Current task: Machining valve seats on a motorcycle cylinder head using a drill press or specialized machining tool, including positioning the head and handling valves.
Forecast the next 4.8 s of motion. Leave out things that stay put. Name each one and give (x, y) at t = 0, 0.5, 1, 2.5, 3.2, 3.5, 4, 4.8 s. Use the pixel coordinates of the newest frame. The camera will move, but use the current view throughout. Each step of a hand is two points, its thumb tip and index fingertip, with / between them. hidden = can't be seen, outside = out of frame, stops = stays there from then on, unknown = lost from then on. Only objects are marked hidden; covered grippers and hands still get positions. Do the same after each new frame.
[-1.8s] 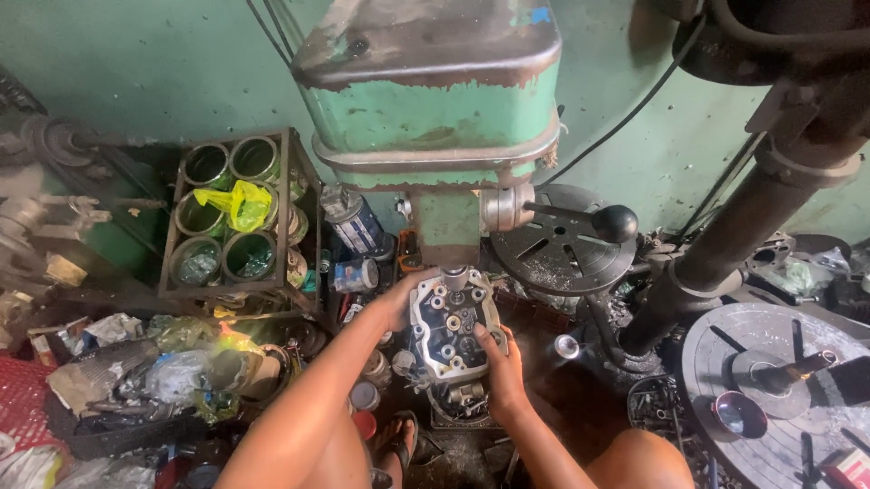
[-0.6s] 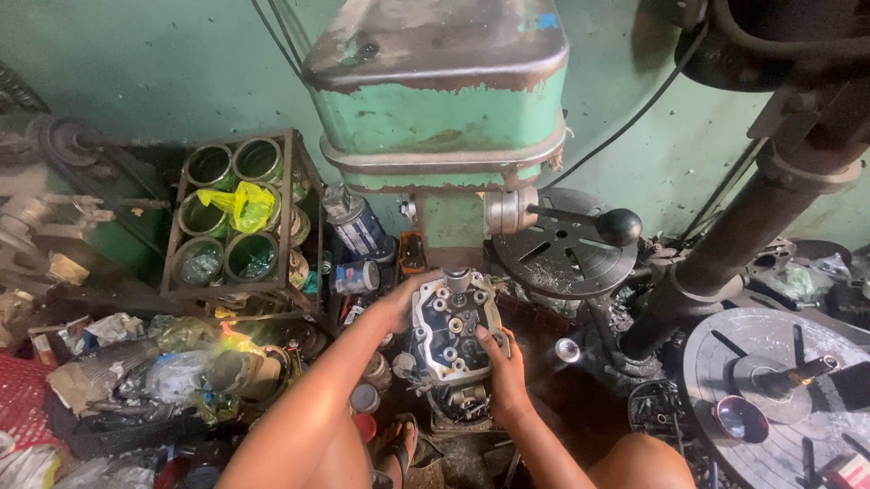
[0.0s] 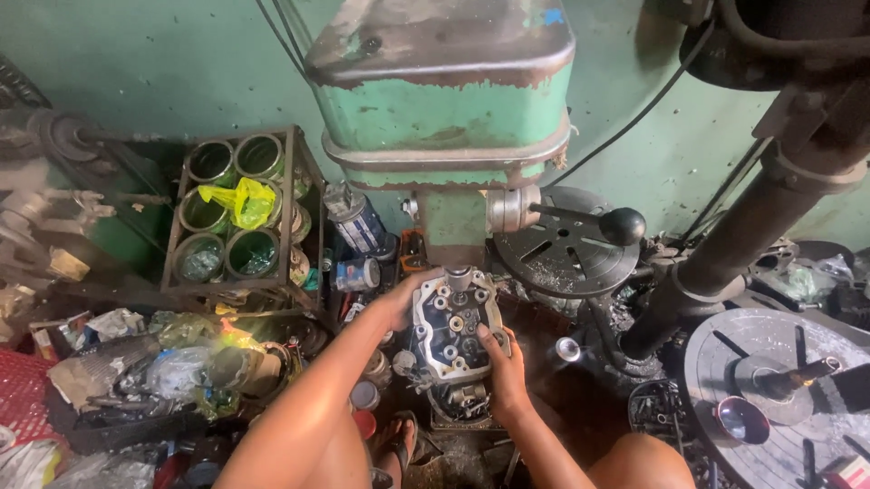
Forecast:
left hand: (447, 270)/(455, 295) (447, 270)/(455, 294) (447, 270)/(456, 294) (446, 269)/(457, 292) (413, 261)/(378, 264) (539, 348)/(544, 340) (754, 446)/(751, 427) (772, 452)/(781, 414)
right hand: (482, 329)/(486, 326) (483, 330)/(485, 327) (481, 331)/(485, 327) (475, 335)/(487, 327) (478, 339)/(497, 325) (483, 345)/(494, 331) (475, 336)/(494, 324) (466, 340)/(485, 332)

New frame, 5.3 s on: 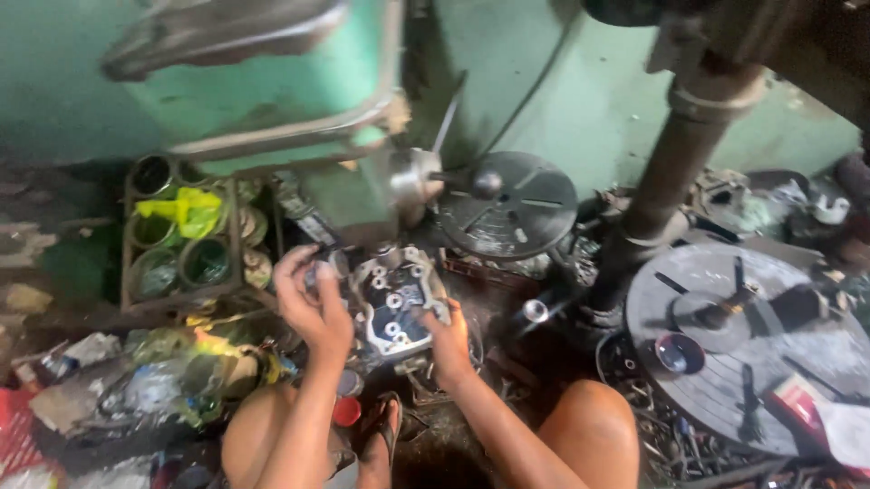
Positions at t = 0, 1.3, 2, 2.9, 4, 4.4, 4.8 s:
left hand: (321, 264)/(308, 251) (351, 276)/(381, 287) (388, 244)/(393, 261) (383, 248)/(396, 267) (383, 248)/(397, 267) (381, 246)/(396, 267) (373, 251)/(386, 270)
right hand: (417, 310)/(433, 297) (401, 307)/(418, 301) (399, 306)/(416, 301) (402, 307)/(418, 300) (397, 307)/(415, 300) stops

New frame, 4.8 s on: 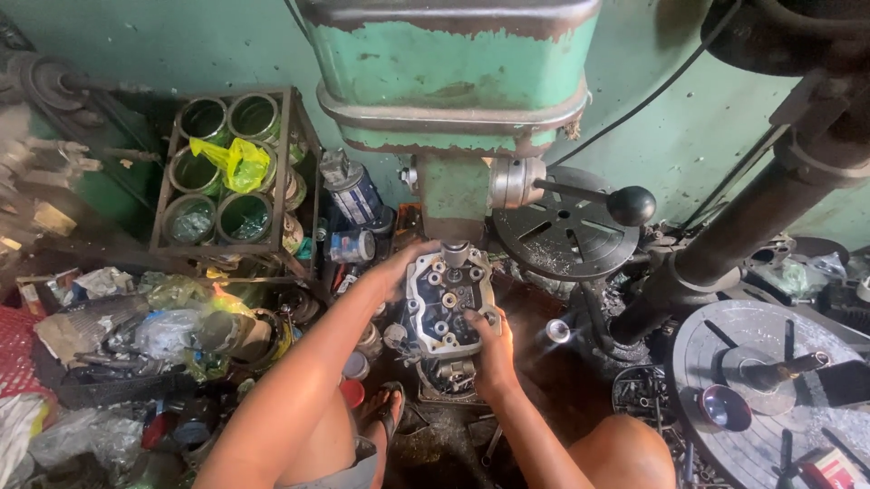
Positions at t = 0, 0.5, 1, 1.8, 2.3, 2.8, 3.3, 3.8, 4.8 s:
aluminium motorcycle cylinder head: (450, 304) (449, 304) (449, 305) (449, 305) (449, 305) (447, 305) (447, 306) (455, 342) (464, 338)
left hand: (431, 244)/(434, 266) (442, 244)/(446, 268) (444, 243)/(448, 267) (442, 244)/(445, 266) (441, 243)/(445, 266) (443, 244)/(448, 266) (443, 247)/(445, 268) (393, 208)/(402, 236) (423, 297)/(452, 318)
right hand: (459, 309)/(473, 305) (461, 310)/(474, 306) (459, 309)/(473, 304) (461, 309)/(474, 305) (461, 309)/(474, 305) (459, 310)/(474, 305) (458, 312)/(471, 309) (468, 358)/(468, 351) (485, 350)/(475, 346)

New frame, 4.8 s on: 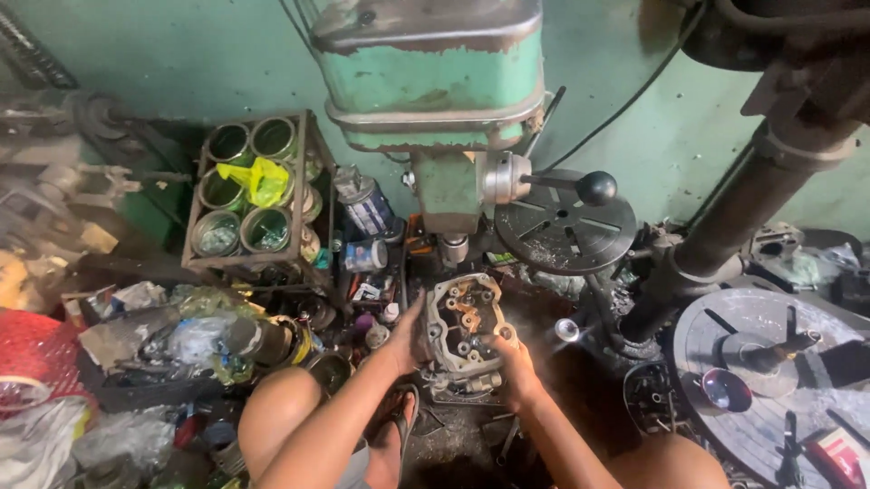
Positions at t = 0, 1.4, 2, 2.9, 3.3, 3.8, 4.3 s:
aluminium motorcycle cylinder head: (465, 327) (457, 300) (452, 301) stops
left hand: (425, 289)/(454, 311) (435, 291)/(433, 300) (436, 293)/(436, 300) (425, 300)/(425, 304) (421, 302)/(420, 306) (424, 299)/(423, 303) (418, 302)/(416, 308)
right hand: (483, 336)/(475, 335) (481, 270)/(505, 261) (426, 253)/(452, 235) (421, 260)/(455, 234) (426, 248)/(457, 259) (425, 254)/(444, 242) (418, 258)/(448, 235)

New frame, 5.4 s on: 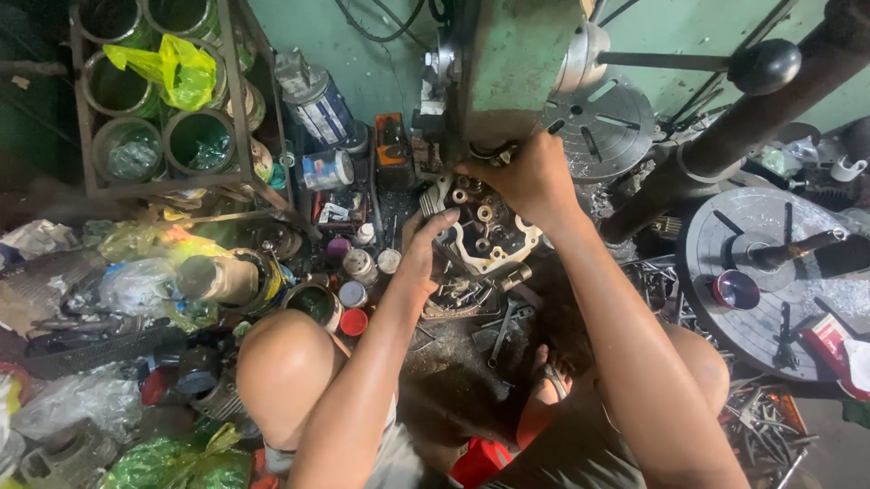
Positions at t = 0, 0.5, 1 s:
right hand: (452, 155)/(502, 177) (456, 168)/(476, 148) (456, 167)/(492, 138)

